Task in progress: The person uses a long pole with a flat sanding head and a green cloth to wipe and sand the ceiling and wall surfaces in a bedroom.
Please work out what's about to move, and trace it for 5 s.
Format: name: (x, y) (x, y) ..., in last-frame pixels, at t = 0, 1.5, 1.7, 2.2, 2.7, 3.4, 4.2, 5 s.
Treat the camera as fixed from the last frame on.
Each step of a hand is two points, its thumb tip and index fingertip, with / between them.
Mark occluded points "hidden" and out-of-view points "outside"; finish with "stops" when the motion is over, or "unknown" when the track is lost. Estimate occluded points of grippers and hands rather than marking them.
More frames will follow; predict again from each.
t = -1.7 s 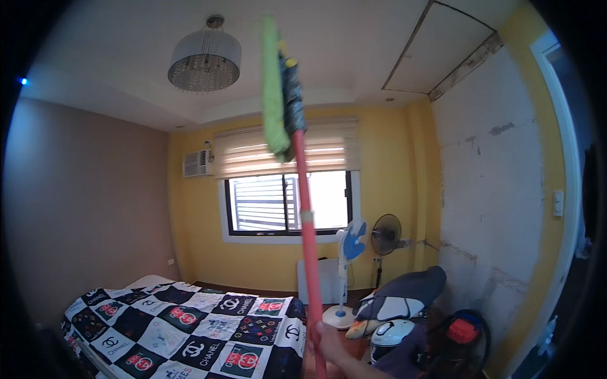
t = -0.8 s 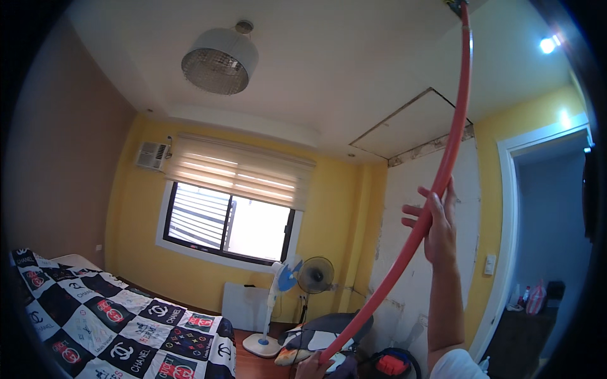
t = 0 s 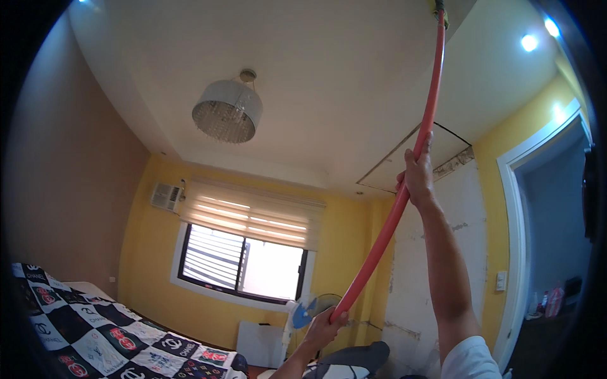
red pole mop with green cloth: (418, 152) (350, 240) (345, 227) (321, 222) (313, 221) (303, 225) (311, 235) (292, 224)
left hand: (346, 313)/(344, 314) (354, 258)/(348, 261) (345, 254)/(339, 258) (317, 253)/(313, 254) (307, 260)/(305, 262) (297, 267)/(295, 268) (301, 287)/(300, 288) (288, 262)/(286, 262)

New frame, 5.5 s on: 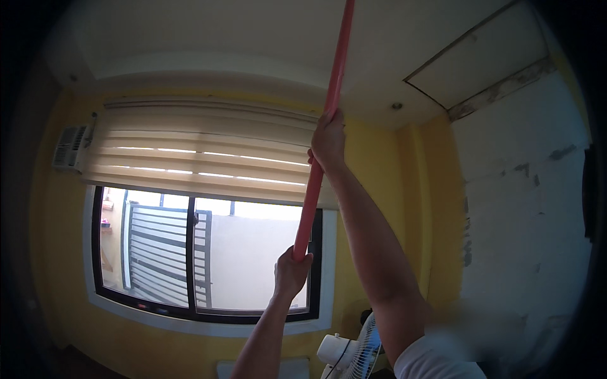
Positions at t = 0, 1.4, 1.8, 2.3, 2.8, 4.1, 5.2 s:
red pole mop with green cloth: (332, 104) (287, 173) (279, 180) (282, 183) (246, 224) (105, 158) (52, 156)
left hand: (310, 254)/(302, 255) (274, 262)/(266, 265) (263, 258)/(255, 260) (272, 249)/(265, 251) (253, 233)/(250, 243) (83, 204)/(82, 214) (42, 211)/(40, 212)
right hand: (326, 113)/(328, 115) (284, 177)/(282, 178) (275, 184)/(274, 180) (281, 178)/(277, 178) (266, 164)/(260, 167) (98, 163)/(105, 159) (47, 167)/(51, 165)

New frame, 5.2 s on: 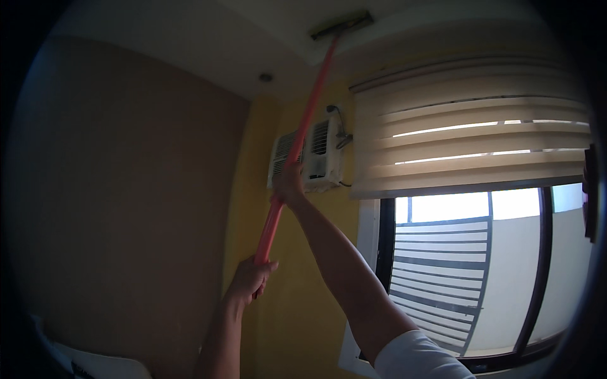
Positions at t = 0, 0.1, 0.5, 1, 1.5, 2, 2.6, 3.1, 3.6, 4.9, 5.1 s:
red pole mop with green cloth: (299, 142) (306, 147) (366, 143) (486, 135) (468, 109) (443, 121) (443, 86) (358, 84) (363, 103) (379, 63) (371, 67)
left hand: (278, 264)/(270, 267) (286, 266)/(279, 268) (378, 284)/(373, 282) (455, 277)/(454, 273) (438, 274)/(433, 270) (435, 303)/(428, 296) (397, 233)/(382, 231) (313, 250)/(303, 253) (331, 278)/(323, 281) (309, 222)/(301, 214) (304, 234)/(295, 226)
right hand: (280, 172)/(290, 169) (283, 174)/(291, 170) (352, 170)/(358, 162) (476, 162)/(479, 148) (447, 140)/(467, 114) (439, 171)/(454, 140) (424, 109)/(444, 92) (332, 124)/(364, 95) (343, 154)/(369, 123) (349, 84)/(362, 79) (341, 91)/(355, 86)

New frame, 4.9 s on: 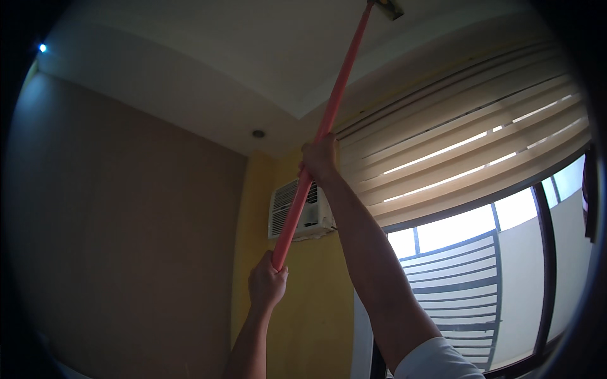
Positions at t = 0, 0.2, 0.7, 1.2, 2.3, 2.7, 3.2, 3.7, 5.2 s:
red pole mop with green cloth: (328, 121) (322, 127) (304, 162) (254, 168) (269, 170) (270, 119) (234, 133) (211, 169) (172, 204)
left hand: (285, 266)/(277, 260) (282, 276)/(274, 270) (277, 325)/(271, 321) (228, 304)/(223, 297) (237, 353)/(230, 349) (223, 276)/(218, 270) (198, 282)/(194, 274) (196, 313)/(191, 307) (178, 373)/(167, 366)
right hand: (306, 145)/(319, 137) (300, 153)/(314, 145) (284, 208)/(296, 197) (239, 198)/(250, 189) (246, 232)/(246, 241) (259, 125)/(261, 137) (222, 145)/(226, 156) (199, 188)/(205, 197) (159, 216)/(171, 205)

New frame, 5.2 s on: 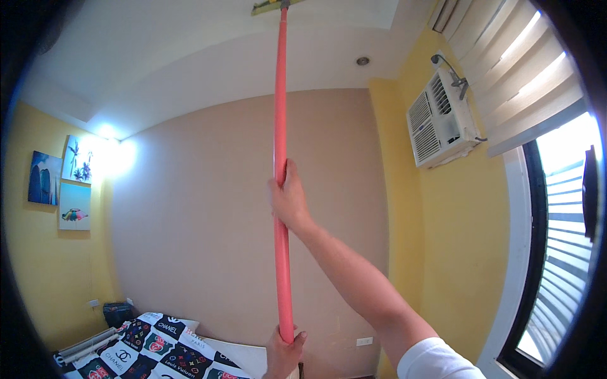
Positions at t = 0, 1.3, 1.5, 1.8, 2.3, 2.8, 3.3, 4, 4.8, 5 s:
red pole mop with green cloth: (280, 161) (335, 118) (285, 121) (222, 132) (182, 151) (190, 166) (211, 103) (183, 46) (168, 41) (147, 56)
left hand: (302, 334)/(293, 327) (325, 275)/(315, 267) (263, 270)/(254, 261) (194, 276)/(188, 267) (185, 291)/(177, 284) (211, 322)/(201, 320) (206, 284)/(201, 290) (178, 210)/(172, 221) (161, 211)/(157, 223) (144, 212)/(131, 213)
right hand: (269, 178)/(282, 162) (324, 117)/(335, 105) (281, 113)/(295, 98) (223, 126)/(239, 109) (179, 158)/(203, 135) (182, 202)/(195, 186) (196, 147)/(204, 139) (178, 53)/(184, 55) (165, 213)/(140, 212) (151, 216)/(130, 216)

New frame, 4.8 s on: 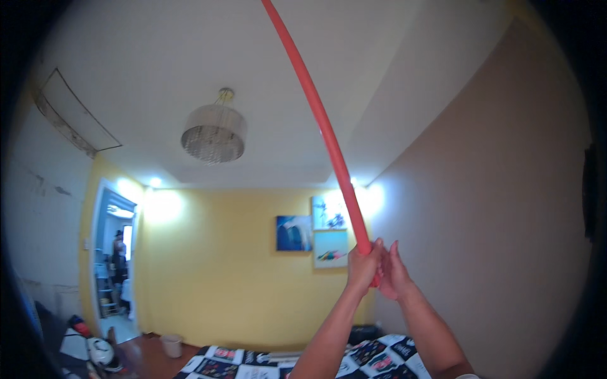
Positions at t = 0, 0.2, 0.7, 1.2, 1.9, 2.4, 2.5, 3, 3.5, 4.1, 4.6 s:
red pole mop with green cloth: (319, 112) (312, 130) (338, 143) (338, 144) (295, 131) (339, 160) (355, 173) (372, 189) (305, 192) (311, 178) (364, 192)
left hand: (377, 240)/(376, 250) (362, 244)/(352, 246) (381, 237)/(363, 211) (334, 94)/(305, 92) (268, 89)/(266, 94) (322, 143)/(320, 143) (334, 152)/(332, 151) (366, 188)/(358, 185) (303, 203)/(285, 196) (301, 170)/(296, 167) (361, 191)/(351, 184)
right hand: (382, 241)/(362, 244) (368, 246)/(351, 248) (370, 246)/(364, 263) (362, 255)/(356, 268) (338, 224)/(333, 229) (378, 244)/(376, 247) (388, 247)/(385, 250) (399, 275)/(396, 274) (333, 297)/(330, 294) (339, 243)/(336, 247) (391, 261)/(386, 260)

